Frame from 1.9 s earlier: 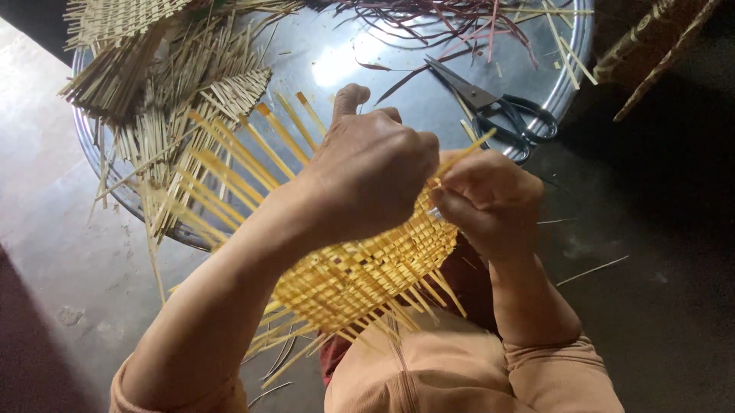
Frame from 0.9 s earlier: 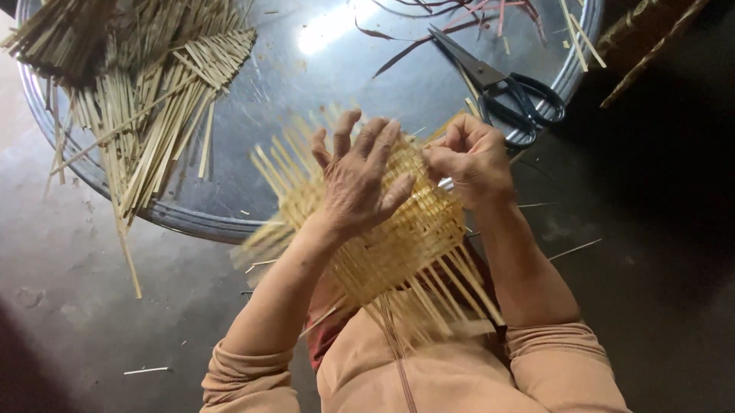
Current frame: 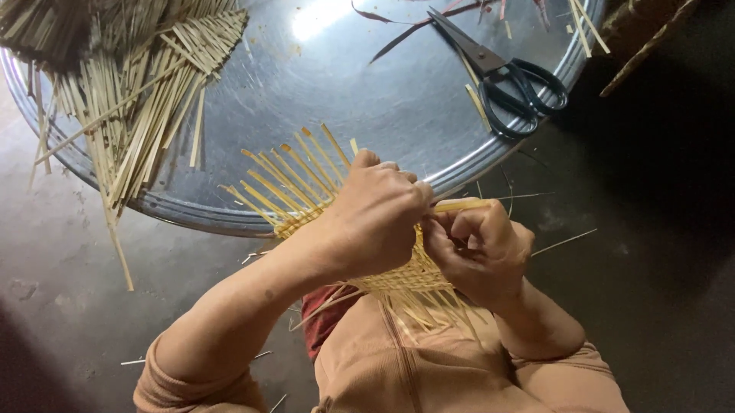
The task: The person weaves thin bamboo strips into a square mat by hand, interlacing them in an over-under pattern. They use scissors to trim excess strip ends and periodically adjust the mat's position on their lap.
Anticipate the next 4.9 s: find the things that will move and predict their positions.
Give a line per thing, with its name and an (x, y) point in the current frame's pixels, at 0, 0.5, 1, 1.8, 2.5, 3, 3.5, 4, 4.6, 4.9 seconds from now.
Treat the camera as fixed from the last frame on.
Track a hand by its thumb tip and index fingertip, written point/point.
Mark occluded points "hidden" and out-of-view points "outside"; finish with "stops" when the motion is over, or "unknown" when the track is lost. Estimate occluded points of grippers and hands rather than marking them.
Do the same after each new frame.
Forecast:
square woven bamboo mat: (373, 243) (379, 241) (371, 241) (367, 244) (368, 243) (369, 241) (367, 242) (368, 244) (207, 47) (339, 56)
left hand: (395, 219)/(401, 224) (377, 215)/(420, 183) (375, 199)/(415, 173) (374, 201)/(403, 177) (382, 197)/(406, 180) (379, 196)/(401, 179) (382, 199)/(403, 173) (387, 202)/(410, 173) (331, 147)/(348, 151) (392, 184)/(391, 181)
right hand: (424, 220)/(462, 240) (412, 224)/(437, 236) (423, 214)/(418, 207) (408, 217)/(410, 219) (411, 213)/(413, 214) (407, 210)/(407, 216) (415, 208)/(409, 207) (410, 209)/(409, 212) (564, 190)/(579, 175) (433, 263)/(462, 159)

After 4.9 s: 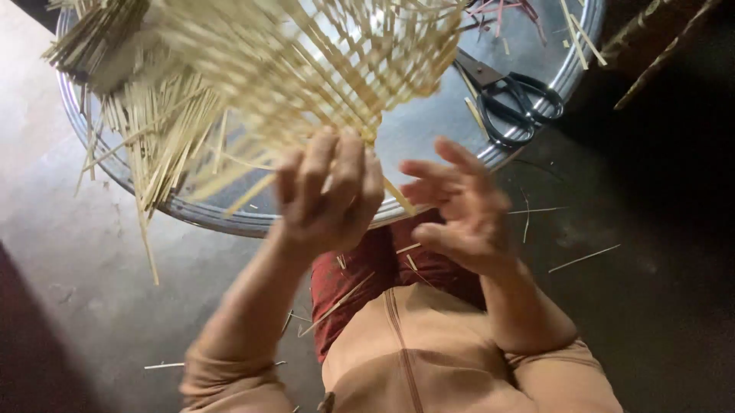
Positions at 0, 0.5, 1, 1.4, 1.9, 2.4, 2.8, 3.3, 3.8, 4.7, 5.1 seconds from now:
square woven bamboo mat: (322, 52) (348, 129) (344, 157) (349, 151) (331, 146) (332, 131) (334, 144) (326, 149) (316, 144) (333, 148) (325, 154)
left hand: (369, 160)/(370, 160) (393, 258)/(398, 240) (368, 226)/(367, 238) (371, 227)/(378, 241) (381, 227)/(387, 224) (381, 222)/(377, 210) (365, 223)/(369, 219) (360, 211)/(361, 231) (372, 225)/(382, 229) (367, 232)/(374, 234) (365, 224)/(370, 217)
right hand: (416, 240)/(441, 146) (418, 200)/(422, 176) (411, 236)/(406, 222) (399, 214)/(380, 208) (386, 213)/(378, 207) (386, 213)/(386, 210) (402, 202)/(392, 203) (389, 234)/(381, 234) (389, 224)/(388, 229) (388, 224)/(390, 234) (398, 229)/(389, 231)

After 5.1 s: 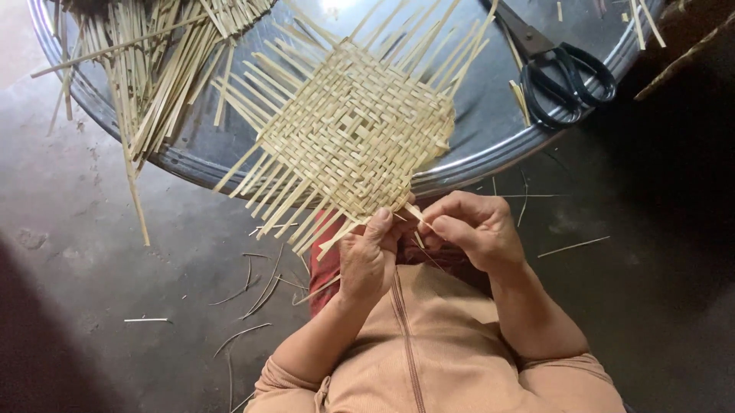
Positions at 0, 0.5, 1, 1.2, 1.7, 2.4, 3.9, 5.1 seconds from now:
square woven bamboo mat: (354, 127) (361, 128) (365, 128) (366, 131) (379, 137) (381, 139) (371, 145) (355, 142)
black-handled scissors: (548, 57) (548, 57) (548, 57) (548, 57) (548, 57) (548, 57) (563, 86) (506, 223)
left hand: (388, 209)/(394, 203) (392, 210)/(398, 208) (395, 203)/(399, 218) (417, 197)/(412, 218) (408, 220)/(401, 247) (416, 206)/(416, 230) (371, 221)/(379, 234) (373, 230)/(371, 222)
right hand: (433, 222)/(421, 223) (407, 215)/(399, 215) (387, 194)/(388, 200) (386, 198)/(388, 202) (392, 202)/(390, 202) (388, 196)/(380, 190) (574, 136)/(603, 94) (510, 277)/(515, 221)

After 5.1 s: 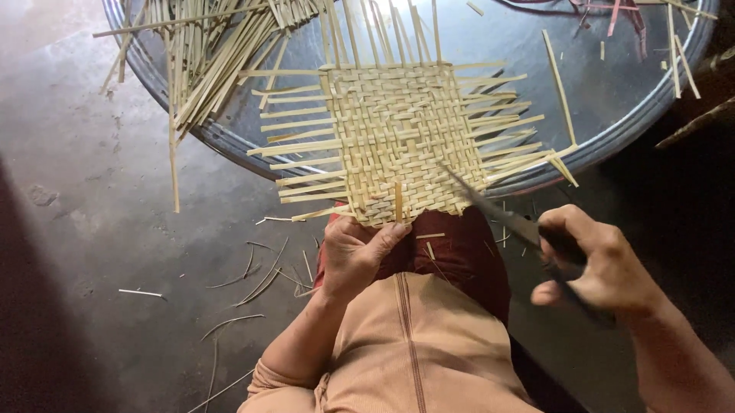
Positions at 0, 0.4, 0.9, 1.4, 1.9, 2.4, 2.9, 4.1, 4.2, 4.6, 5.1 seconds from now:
square woven bamboo mat: (400, 140) (421, 143) (436, 149) (437, 138) (429, 151) (397, 124) (402, 128) (410, 126) (401, 122) (384, 108) (388, 106)
black-handled scissors: (534, 239) (507, 240) (497, 245) (511, 242) (616, 140) (595, 104) (600, 92) stops
left hand: (404, 226)/(402, 219) (418, 233)/(415, 223) (429, 243)/(429, 234) (421, 234)/(408, 232) (390, 206)/(404, 217) (378, 197)/(402, 203) (384, 199)/(401, 202) (399, 200)/(414, 203) (402, 203)/(412, 201) (404, 198)/(410, 197) (418, 210)/(412, 209)
right hand: (529, 293)/(540, 240) (504, 300)/(527, 225) (499, 301)/(517, 234) (509, 293)/(527, 237) (604, 173)/(640, 165) (598, 128)/(626, 116) (454, 204)/(450, 188) (447, 220)/(440, 201) (442, 214)/(433, 202) (428, 213)/(425, 205) (427, 207)/(431, 207)

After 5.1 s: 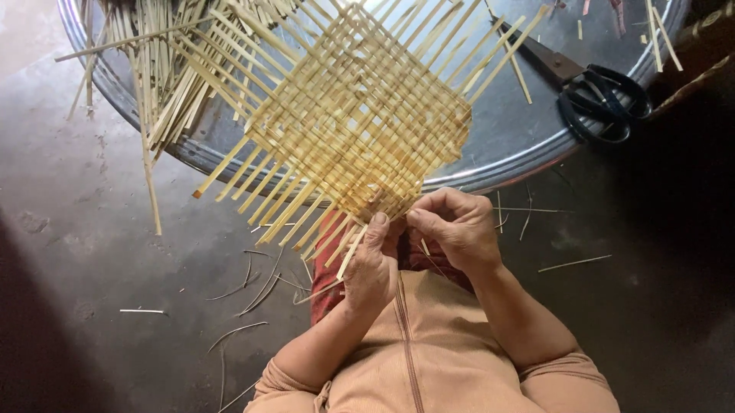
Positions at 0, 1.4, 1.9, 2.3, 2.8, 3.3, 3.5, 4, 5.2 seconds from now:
square woven bamboo mat: (358, 112) (361, 136) (350, 112) (354, 111) (361, 115) (371, 116) (383, 122) (383, 115) (372, 114)
left hand: (399, 215)/(394, 214) (392, 243)/(383, 233) (403, 231)/(387, 224) (396, 207)/(387, 199) (374, 218)/(360, 210) (385, 215)/(390, 220) (392, 213)/(402, 218) (402, 214)/(405, 223) (412, 210)/(401, 205)
right hand: (408, 213)/(411, 213) (406, 212)/(416, 207) (410, 213)/(412, 211) (415, 208)/(417, 220) (406, 212)/(412, 228) (411, 218)/(420, 225) (416, 217)/(429, 217) (412, 216)/(424, 227) (407, 216)/(414, 220)

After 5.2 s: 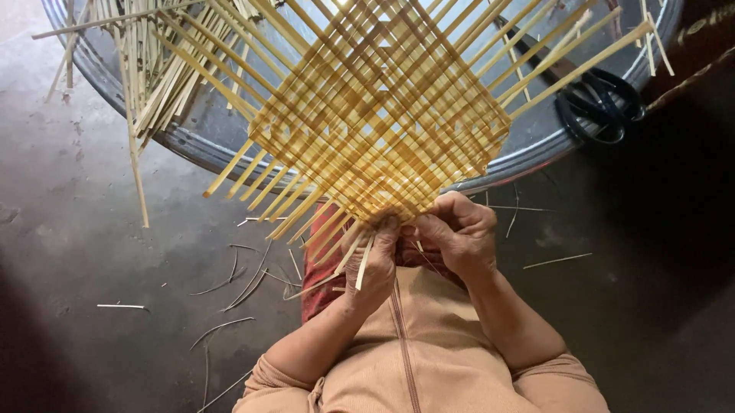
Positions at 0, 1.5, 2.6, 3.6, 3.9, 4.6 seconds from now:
square woven bamboo mat: (379, 109) (390, 131) (379, 83) (460, 115) (471, 114) (403, 107)
left hand: (417, 209)/(405, 203) (372, 202)/(367, 207) (351, 194)/(348, 181) (487, 201)/(508, 172) (496, 208)/(511, 178) (339, 153)/(326, 137)
right hand: (413, 215)/(420, 219) (501, 177)/(492, 166) (439, 187)/(422, 159) (607, 67)/(548, 59) (668, 31)/(561, 56) (470, 84)/(473, 46)

